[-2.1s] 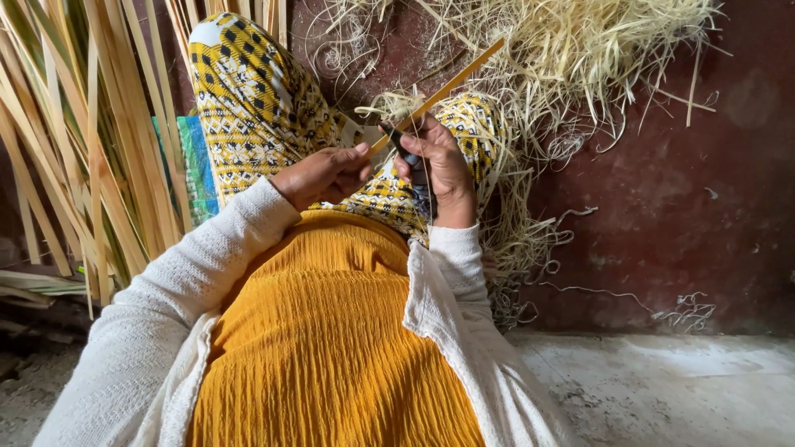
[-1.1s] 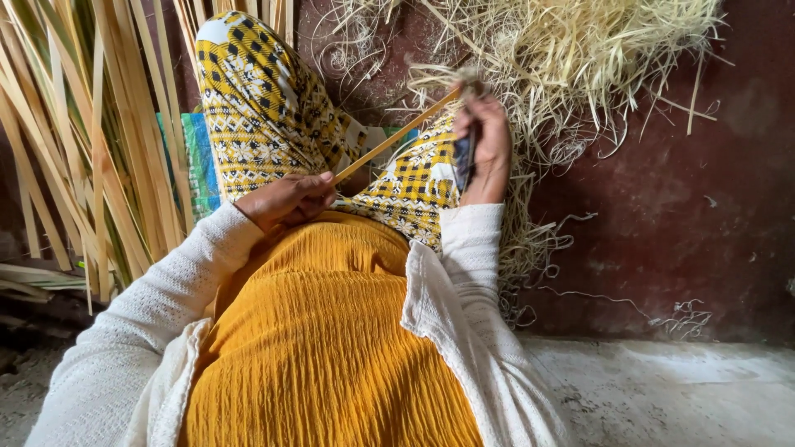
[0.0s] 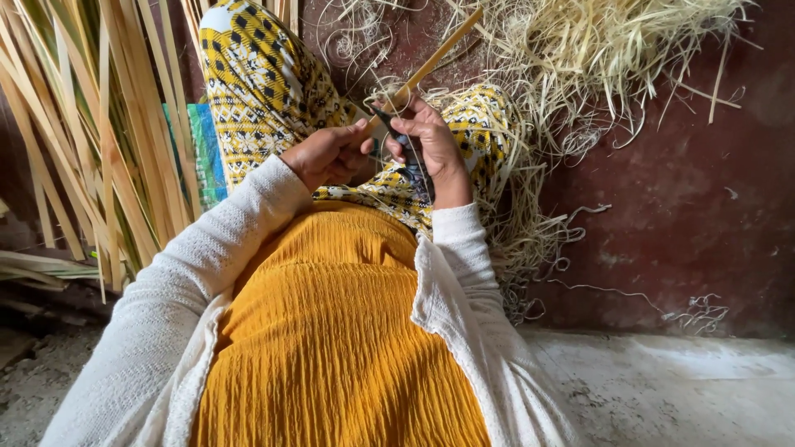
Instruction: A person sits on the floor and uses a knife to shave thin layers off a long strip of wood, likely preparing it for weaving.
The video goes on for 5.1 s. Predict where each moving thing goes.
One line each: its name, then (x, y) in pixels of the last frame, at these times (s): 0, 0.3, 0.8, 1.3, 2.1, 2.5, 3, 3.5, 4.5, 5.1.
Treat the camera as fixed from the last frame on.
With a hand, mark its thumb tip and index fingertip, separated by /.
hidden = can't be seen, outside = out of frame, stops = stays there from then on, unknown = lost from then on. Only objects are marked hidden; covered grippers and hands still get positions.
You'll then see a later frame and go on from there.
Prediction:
knife with dark wrapped handle: (406, 148) (410, 143) (431, 136) (440, 134) (395, 156) (404, 144) (412, 145) (465, 140) (411, 134) (436, 129)
long thin wood strip: (390, 106) (384, 115) (380, 134) (375, 139) (394, 106) (398, 117) (383, 130) (364, 157) (385, 112) (379, 133)
left hand: (361, 118)/(364, 148) (359, 125)/(361, 156) (351, 148)/(351, 179) (338, 160)/(341, 187) (363, 123)/(366, 152) (370, 130)/(373, 161) (358, 139)/(360, 173) (334, 169)/(331, 199) (361, 121)/(364, 152) (351, 149)/(351, 181)
right hand: (393, 119)/(394, 102) (400, 115)/(402, 98) (428, 106)/(425, 87) (440, 101)/(437, 88) (383, 131)/(381, 114) (400, 127)/(401, 113) (406, 120)/(407, 109) (462, 96)/(462, 85) (403, 110)/(402, 96) (430, 93)/(432, 85)

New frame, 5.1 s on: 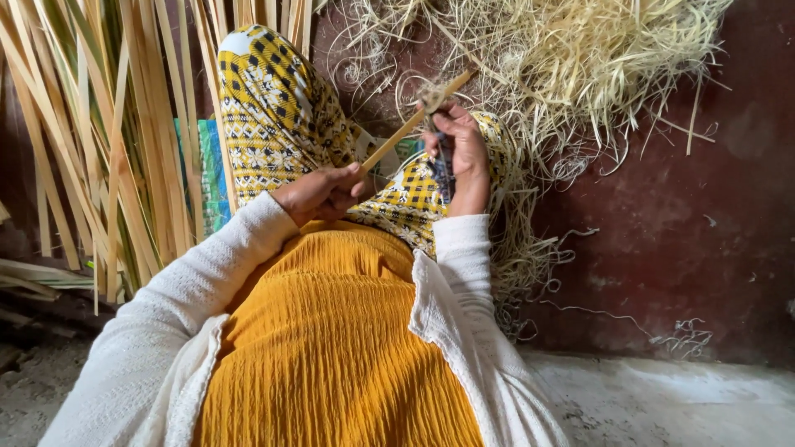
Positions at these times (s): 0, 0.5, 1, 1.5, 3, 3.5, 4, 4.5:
knife with dark wrapped handle: (439, 147) (486, 152) (445, 144) (444, 144) (421, 154) (449, 147) (422, 158) (435, 149)
long thin wood strip: (384, 149) (356, 159) (369, 144) (371, 138) (378, 145) (369, 161) (369, 141) (376, 152)
left hand: (357, 163)/(356, 194) (331, 177)/(333, 202) (344, 167)/(338, 169) (344, 164)/(348, 172) (348, 158)/(355, 192) (340, 175)/(343, 207) (348, 150)/(357, 183) (349, 164)/(354, 195)
right hand: (433, 113)/(435, 105) (497, 101)/(491, 92) (451, 94)/(452, 102) (463, 91)/(446, 98) (409, 126)/(412, 116) (440, 110)/(441, 101) (409, 124)/(411, 109) (428, 118)/(428, 108)

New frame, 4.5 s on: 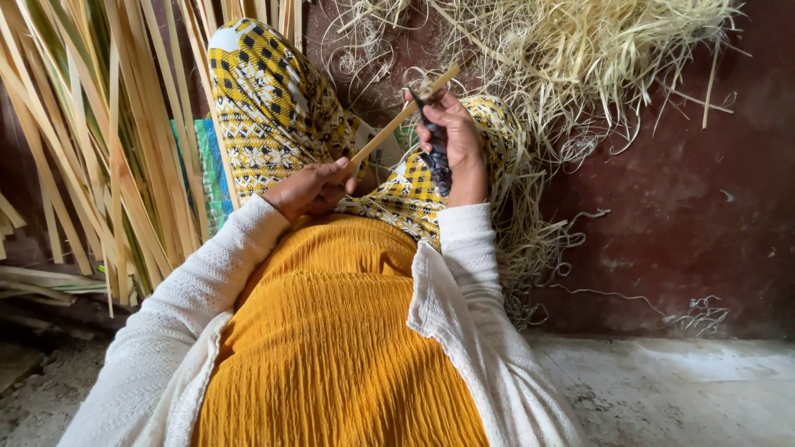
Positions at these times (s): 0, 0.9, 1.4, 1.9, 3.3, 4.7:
knife with dark wrapped handle: (434, 138) (443, 135) (392, 151) (411, 143) (406, 153) (430, 134)
long thin wood strip: (373, 144) (275, 51) (380, 96) (376, 119) (367, 112) (352, 150)
left hand: (345, 157)/(353, 189) (253, 77)/(279, 106) (346, 122)/(360, 159) (351, 135)/(364, 172) (343, 134)/(346, 142) (335, 167)/(336, 168)
right hand: (425, 106)/(425, 96) (443, 94)/(446, 94) (379, 123)/(372, 109) (398, 115)/(395, 99) (391, 120)/(392, 98) (421, 101)/(420, 91)

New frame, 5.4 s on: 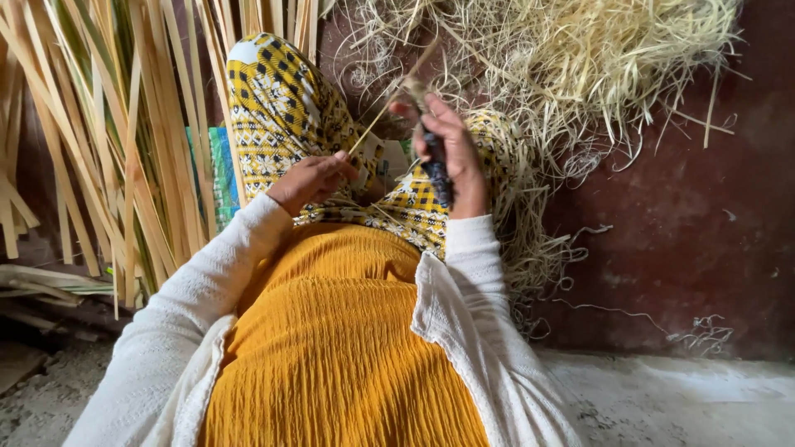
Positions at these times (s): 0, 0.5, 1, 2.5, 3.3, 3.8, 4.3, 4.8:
knife with dark wrapped handle: (432, 149) (410, 159) (435, 146) (446, 140) (420, 146) (408, 154) stops
long thin wood strip: (363, 137) (367, 144) (365, 158) (315, 117) (382, 109) (388, 110) (396, 108) (399, 103)
left hand: (343, 155)/(353, 181) (346, 154)/(359, 182) (340, 171)/(352, 199) (310, 22)/(373, 49) (360, 137)/(371, 149) (363, 141)/(368, 152) (376, 144)/(375, 143) (398, 132)/(380, 142)
right hand: (417, 103)/(417, 79) (393, 132)/(391, 121) (422, 113)/(422, 104) (454, 104)/(456, 97) (411, 111)/(407, 80) (389, 125)/(387, 109) (394, 114)/(392, 104) (397, 119)/(396, 96)

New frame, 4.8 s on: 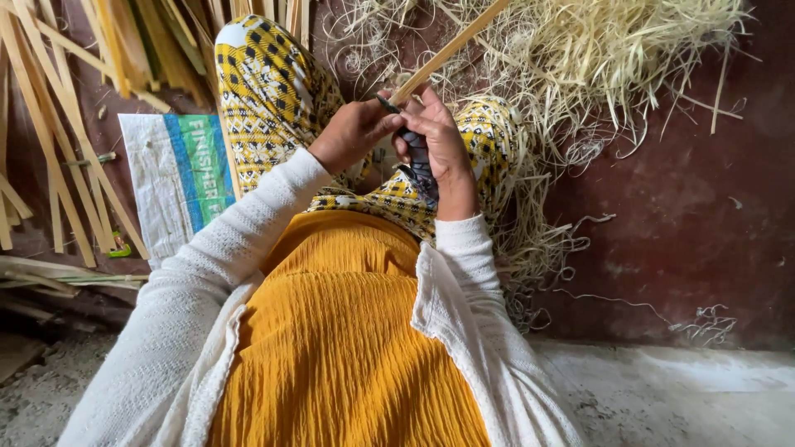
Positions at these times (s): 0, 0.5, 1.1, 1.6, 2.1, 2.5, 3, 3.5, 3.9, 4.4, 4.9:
knife with dark wrapped handle: (414, 145) (418, 147) (457, 132) (569, 108) (407, 163) (397, 168) (401, 164) (413, 159) (458, 134) (512, 106) (450, 149)
long thin wood strip: (404, 92) (403, 90) (397, 112) (343, 112) (402, 103) (399, 109) (405, 111) (415, 110) (395, 130) (369, 140) (372, 95)
left hand: (402, 122)/(383, 132) (401, 120)/(392, 130) (364, 149)/(357, 170) (286, 167)/(306, 171) (381, 144)/(376, 115) (380, 146)/(385, 114) (393, 141)/(390, 123) (365, 152)/(365, 142) (334, 180)/(333, 170) (307, 189)/(313, 173) (355, 134)/(365, 137)
right hand: (401, 109)/(401, 84) (405, 112)/(400, 93) (453, 79)/(445, 59) (594, 59)/(607, 35) (406, 133)/(406, 96) (394, 138)/(399, 100) (404, 138)/(404, 113) (416, 129)/(416, 106) (471, 96)/(469, 68) (542, 48)/(559, 14) (444, 105)/(439, 80)

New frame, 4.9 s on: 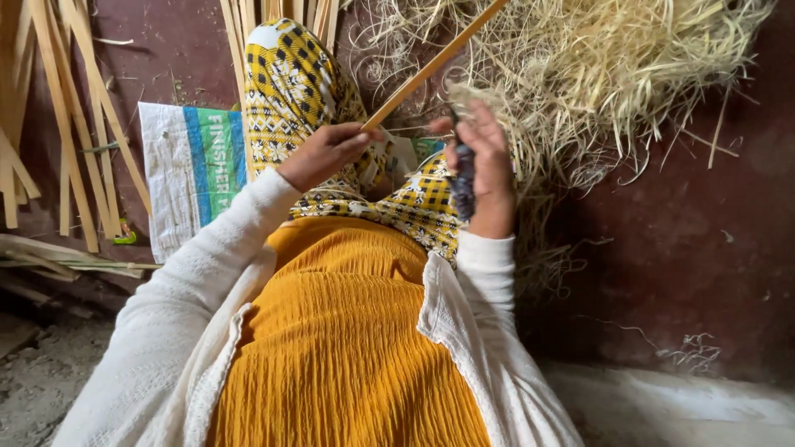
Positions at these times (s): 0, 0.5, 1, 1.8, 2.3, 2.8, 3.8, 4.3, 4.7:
knife with dark wrapped handle: (462, 161) (414, 172) (418, 170) (424, 173) (458, 152) (477, 134) (414, 160) (415, 162) (419, 164)
long thin wood strip: (390, 104) (406, 117) (413, 121) (415, 124) (396, 139) (360, 162) (405, 101) (405, 108) (412, 108)
left hand: (371, 140)/(380, 144) (398, 150)/(399, 148) (407, 144)/(389, 155) (409, 141)/(384, 166) (365, 167)/(343, 194) (321, 194)/(316, 203) (392, 139)/(399, 123) (404, 137)/(407, 131) (413, 135)/(397, 146)
right hand: (459, 119)/(456, 94) (404, 143)/(409, 96) (409, 141)/(411, 109) (413, 143)/(411, 131) (449, 111)/(451, 104) (476, 100)/(474, 86) (411, 132)/(422, 95) (410, 132)/(414, 101) (413, 129)/(418, 119)

